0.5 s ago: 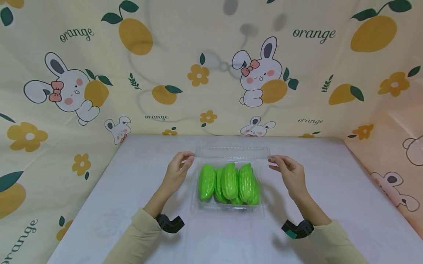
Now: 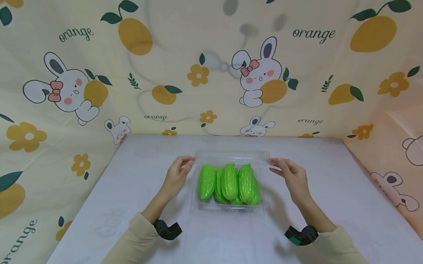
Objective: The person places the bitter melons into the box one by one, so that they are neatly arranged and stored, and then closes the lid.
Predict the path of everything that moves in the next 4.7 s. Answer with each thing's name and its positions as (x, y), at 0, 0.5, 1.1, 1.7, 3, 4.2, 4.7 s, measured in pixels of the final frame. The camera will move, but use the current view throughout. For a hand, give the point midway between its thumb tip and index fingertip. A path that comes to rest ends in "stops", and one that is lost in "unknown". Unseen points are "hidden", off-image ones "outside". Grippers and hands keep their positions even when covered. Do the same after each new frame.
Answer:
clear plastic clamshell box lid: (232, 158) (232, 161) (232, 166) (232, 170) (231, 175) stops
left hand: (197, 160) (197, 165) (199, 172) (198, 177) (201, 185) (199, 190) (199, 192)
right hand: (277, 159) (277, 163) (277, 173) (276, 183) (273, 196) (270, 200) (268, 199)

